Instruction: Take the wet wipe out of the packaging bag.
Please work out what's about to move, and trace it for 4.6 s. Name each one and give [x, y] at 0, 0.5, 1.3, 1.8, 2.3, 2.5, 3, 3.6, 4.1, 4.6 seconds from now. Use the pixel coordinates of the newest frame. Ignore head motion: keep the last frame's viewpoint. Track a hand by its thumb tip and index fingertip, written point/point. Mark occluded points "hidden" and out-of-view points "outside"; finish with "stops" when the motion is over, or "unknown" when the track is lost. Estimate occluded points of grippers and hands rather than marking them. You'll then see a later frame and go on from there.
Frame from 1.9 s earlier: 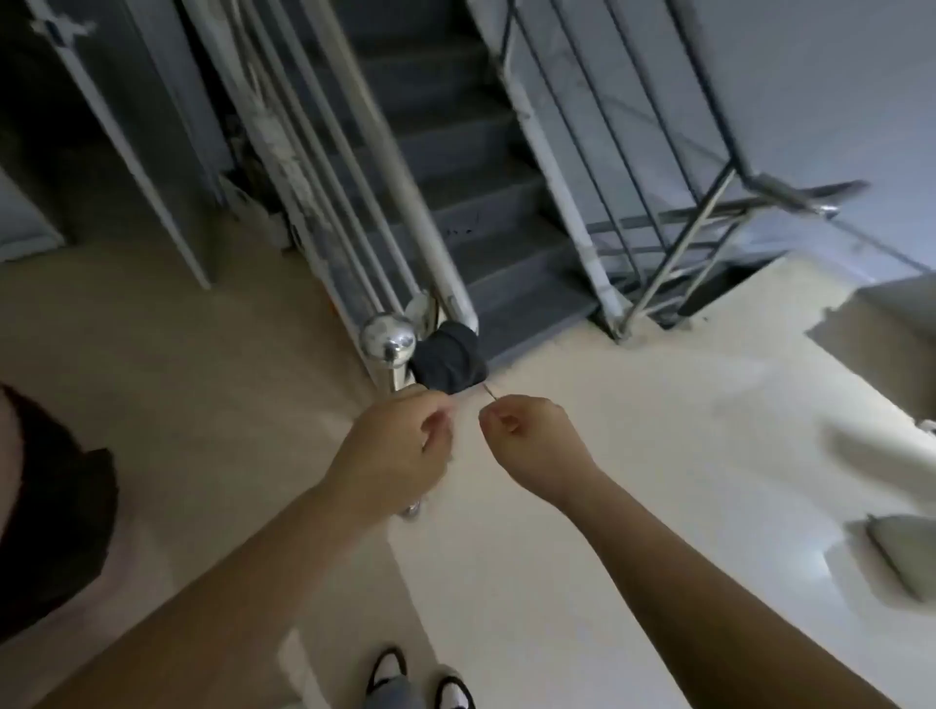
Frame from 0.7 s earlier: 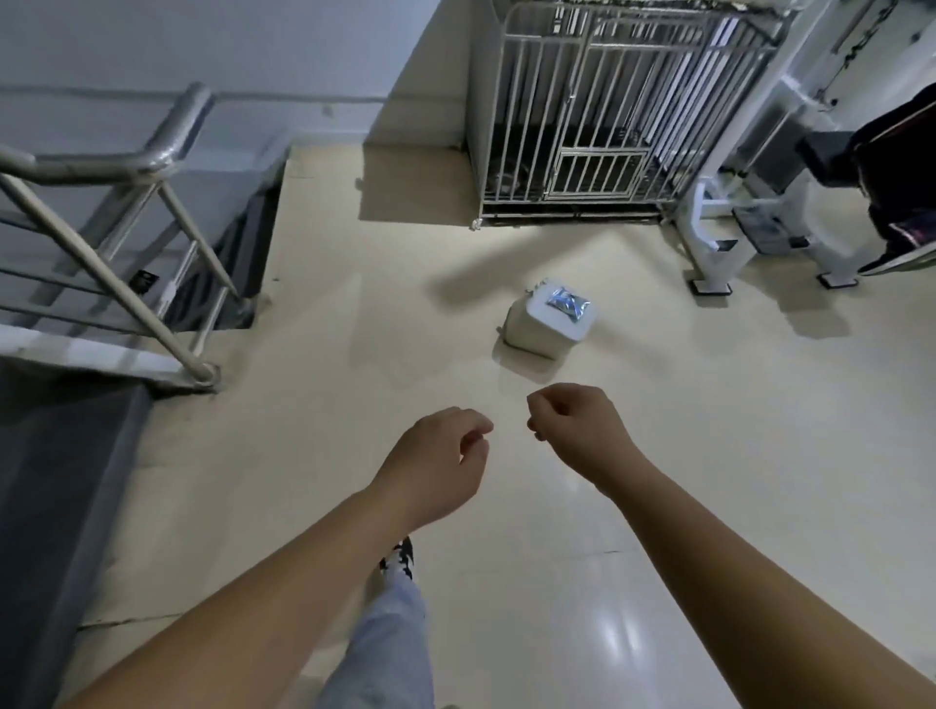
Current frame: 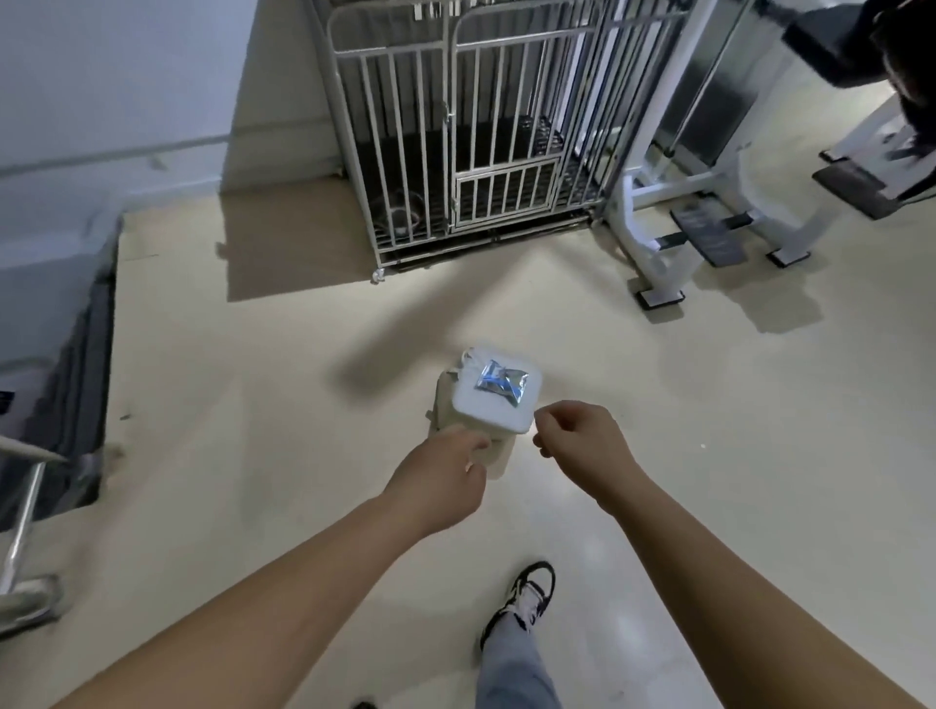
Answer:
left hand: [478, 462]/[489, 443] [518, 372]/[522, 365] [498, 374]/[498, 380] [504, 383]/[501, 385] [500, 381]/[496, 381] [499, 378]/[492, 375] [500, 375]/[496, 378] [500, 375]/[498, 374] [496, 369]/[495, 372] [501, 375]/[507, 377]
right hand: [547, 422]/[544, 440] [547, 361]/[545, 355] [510, 379]/[509, 384] stops

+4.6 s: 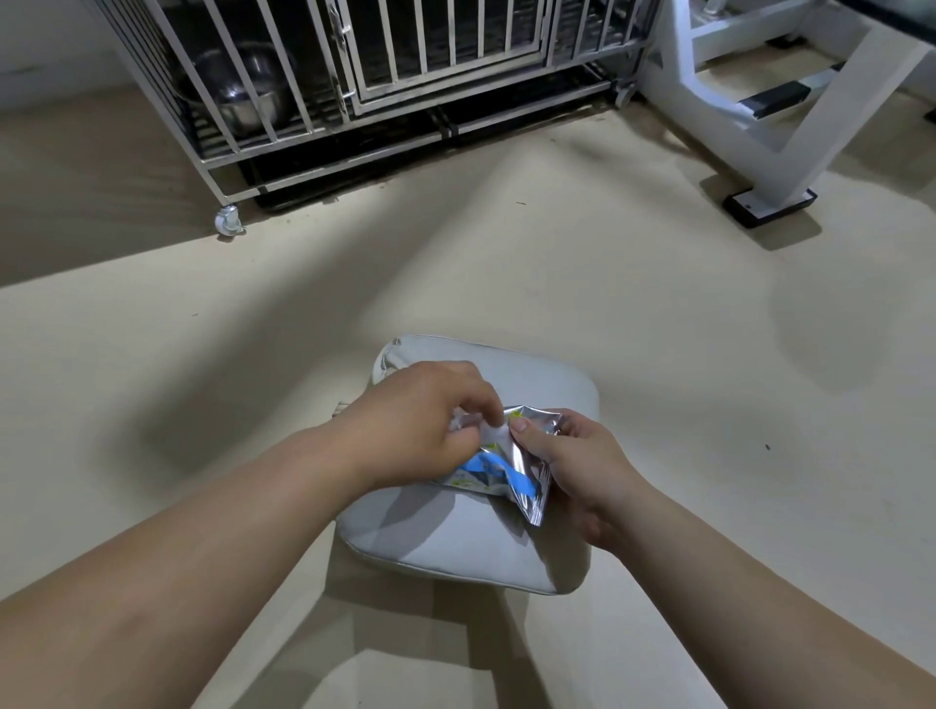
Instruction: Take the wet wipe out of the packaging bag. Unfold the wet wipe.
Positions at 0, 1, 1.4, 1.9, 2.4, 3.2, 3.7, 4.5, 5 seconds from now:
silver and blue wet wipe packet: [505, 463] [488, 444] [479, 446] [459, 444] [446, 449] hidden hidden hidden hidden
white wet wipe: [477, 427] [485, 400] [488, 388] [468, 367] [437, 381] hidden hidden hidden hidden
left hand: [480, 424]/[502, 426] [475, 403]/[484, 405] [464, 364]/[473, 362] [450, 315]/[445, 320] [429, 305]/[422, 333] unknown
right hand: [511, 424]/[512, 428] [499, 414]/[482, 407] [510, 414]/[508, 428] [483, 414]/[483, 411] [471, 429]/[457, 392] unknown

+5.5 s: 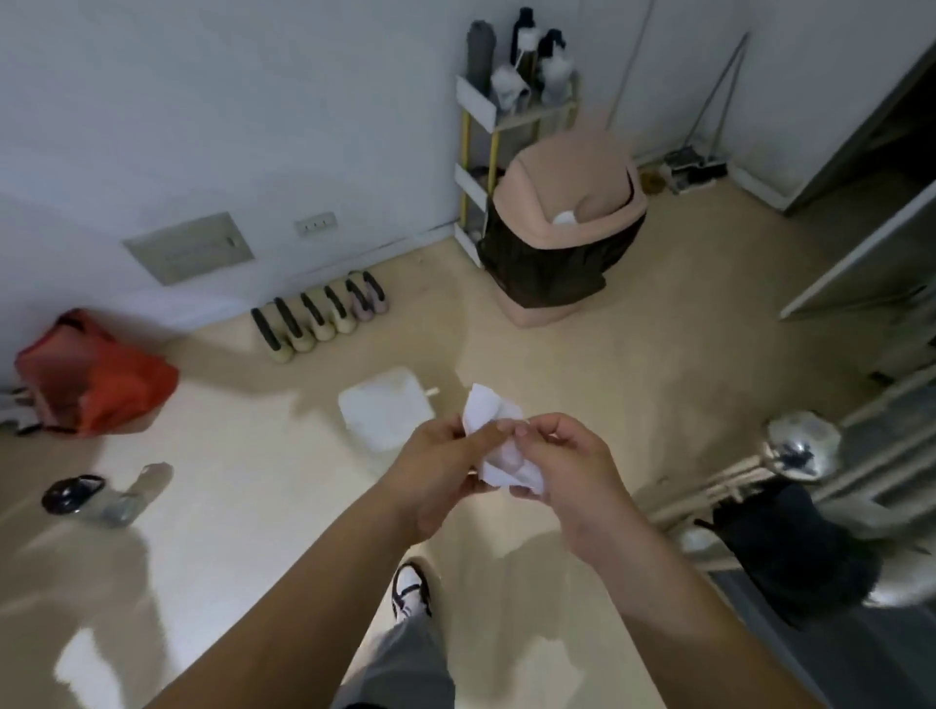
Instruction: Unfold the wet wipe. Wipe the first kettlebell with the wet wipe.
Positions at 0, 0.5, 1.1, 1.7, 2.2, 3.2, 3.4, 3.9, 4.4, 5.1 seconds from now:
white wet wipe: [500, 441] [461, 215] [335, 114] [289, 97] [289, 200] [290, 263] [277, 262] [265, 291] [229, 315] [287, 334]
left hand: [507, 427]/[512, 432] [456, 226]/[453, 243] [318, 112]/[322, 118] [275, 85]/[285, 96] [282, 195]/[283, 193] [279, 251]/[291, 260] [277, 249]/[283, 260] [245, 286]/[252, 294] [235, 311]/[241, 319] [256, 331]/[270, 340]
right hand: [515, 432]/[515, 443] [484, 194]/[476, 199] [342, 90]/[341, 123] [294, 72]/[301, 89] [290, 180]/[295, 193] [291, 238]/[294, 246] [265, 243]/[271, 253] [262, 267]/[275, 280] [264, 301]/[266, 305] [264, 304]/[264, 309]

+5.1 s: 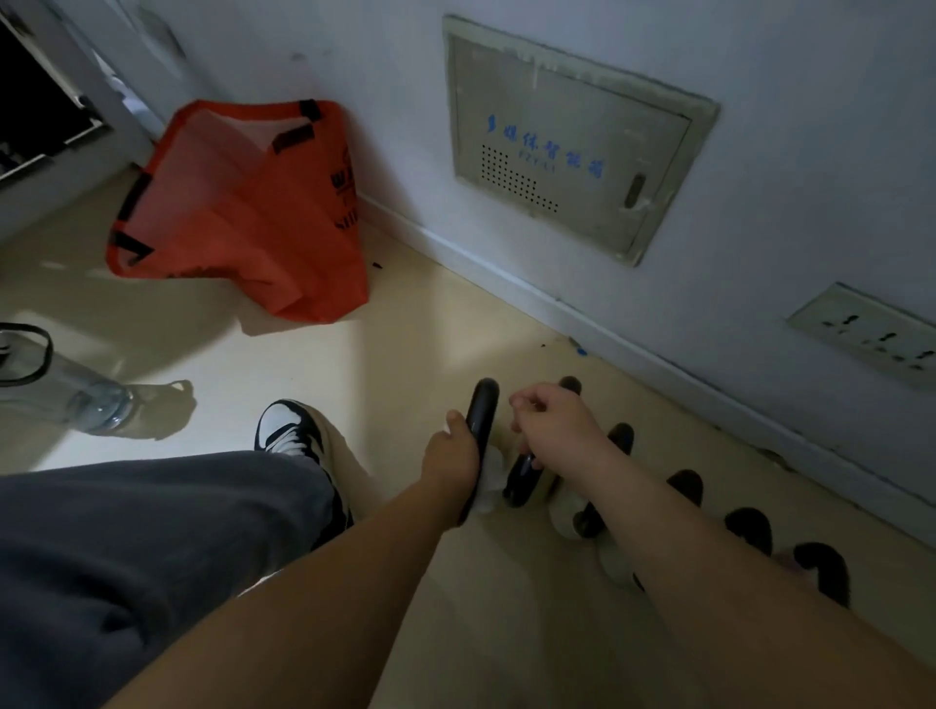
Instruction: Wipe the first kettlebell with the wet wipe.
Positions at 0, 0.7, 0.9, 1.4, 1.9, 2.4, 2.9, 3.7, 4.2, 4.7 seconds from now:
white wet wipe: [491, 475] [411, 572] [396, 475] [469, 480] [447, 472] [456, 501] [448, 508] [443, 496] [446, 502] [417, 458]
cream kettlebell with black handle: [481, 446] [432, 598] [432, 638] [442, 603] [442, 616] [442, 639] [441, 637] [440, 633] [438, 639] [442, 602]
left hand: [450, 410]/[461, 438] [356, 486]/[390, 500] [433, 500]/[439, 481] [467, 485]/[466, 502] [472, 516]/[469, 514] [472, 581]/[483, 557] [480, 579]/[463, 507] [452, 485]/[443, 492] [456, 492]/[439, 493] [429, 478]/[431, 457]
right hand: [516, 395]/[503, 404] [480, 580]/[471, 586] [446, 594]/[436, 572] [415, 683]/[450, 577] [420, 686]/[440, 593] [419, 678]/[435, 592] [432, 669]/[439, 603] [417, 687]/[434, 594] [418, 678]/[434, 603] [430, 640]/[450, 573]

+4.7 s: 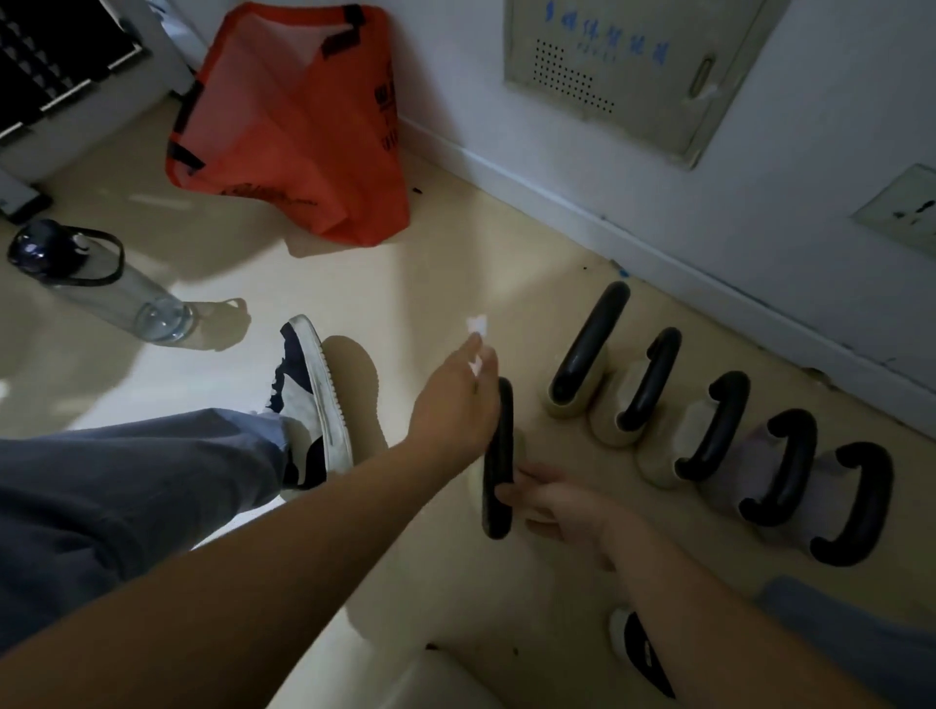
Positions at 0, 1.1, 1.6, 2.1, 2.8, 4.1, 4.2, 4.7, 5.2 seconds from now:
white wet wipe: [477, 336] [542, 425] [482, 473] [501, 484] [468, 497] [468, 458] [473, 507] [522, 471] [615, 436]
cream kettlebell with black handle: [499, 465] [493, 502] [501, 435] [500, 443] [495, 449] [498, 460] [496, 451] [486, 540] [486, 540]
left hand: [490, 350]/[487, 340] [539, 432]/[522, 430] [515, 541]/[514, 506] [512, 584]/[518, 538] [480, 488]/[497, 497] [477, 442]/[490, 440] [481, 486]/[493, 477] [491, 415]/[533, 434] [456, 463]/[464, 447]
right hand: [489, 495]/[499, 457] [516, 494]/[508, 473] [544, 456]/[509, 467] [533, 464]/[505, 475] [491, 430]/[506, 428] [494, 430]/[497, 424] [493, 430]/[500, 427] [553, 411]/[512, 431] [615, 425]/[599, 439]

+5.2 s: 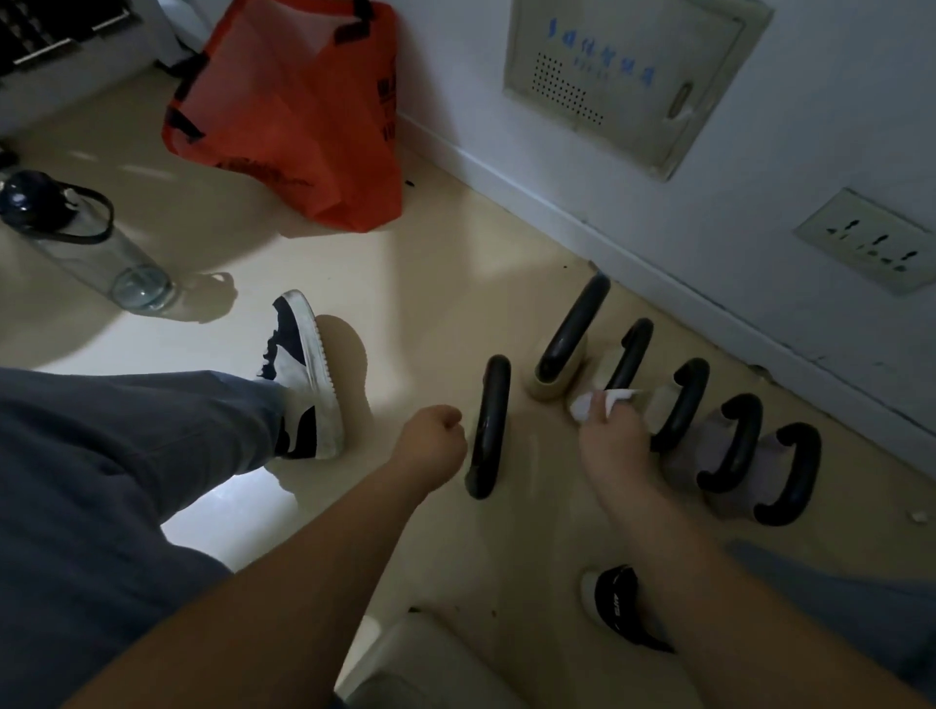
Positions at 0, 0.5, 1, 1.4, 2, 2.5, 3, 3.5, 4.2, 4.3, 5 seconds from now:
white wet wipe: [600, 403] [477, 418] [482, 416] [499, 477] [493, 472] [487, 419] [428, 414] [459, 449] [532, 399] [531, 395] hidden
cream kettlebell with black handle: [490, 427] [488, 428] [488, 427] [489, 420] [485, 427] [472, 482] [487, 430] [492, 422] [505, 376] [502, 374] [491, 438]
left hand: [454, 428]/[459, 416] [445, 500]/[469, 453] [436, 479]/[461, 450] [434, 482]/[437, 454] [425, 482]/[435, 471] [479, 352]/[502, 389] [418, 434]/[427, 436] [463, 440]/[481, 434] [528, 434]/[523, 389] [528, 426]/[526, 374] [529, 361]/[508, 366]
right hand: [601, 392]/[585, 407] [509, 388]/[492, 406] [525, 387]/[486, 395] [475, 459]/[477, 464] [513, 429]/[478, 440] [494, 364]/[486, 383] [483, 398]/[497, 411] [485, 396]/[494, 411] [557, 400]/[514, 428] [557, 402]/[515, 432] [547, 409]/[507, 430]

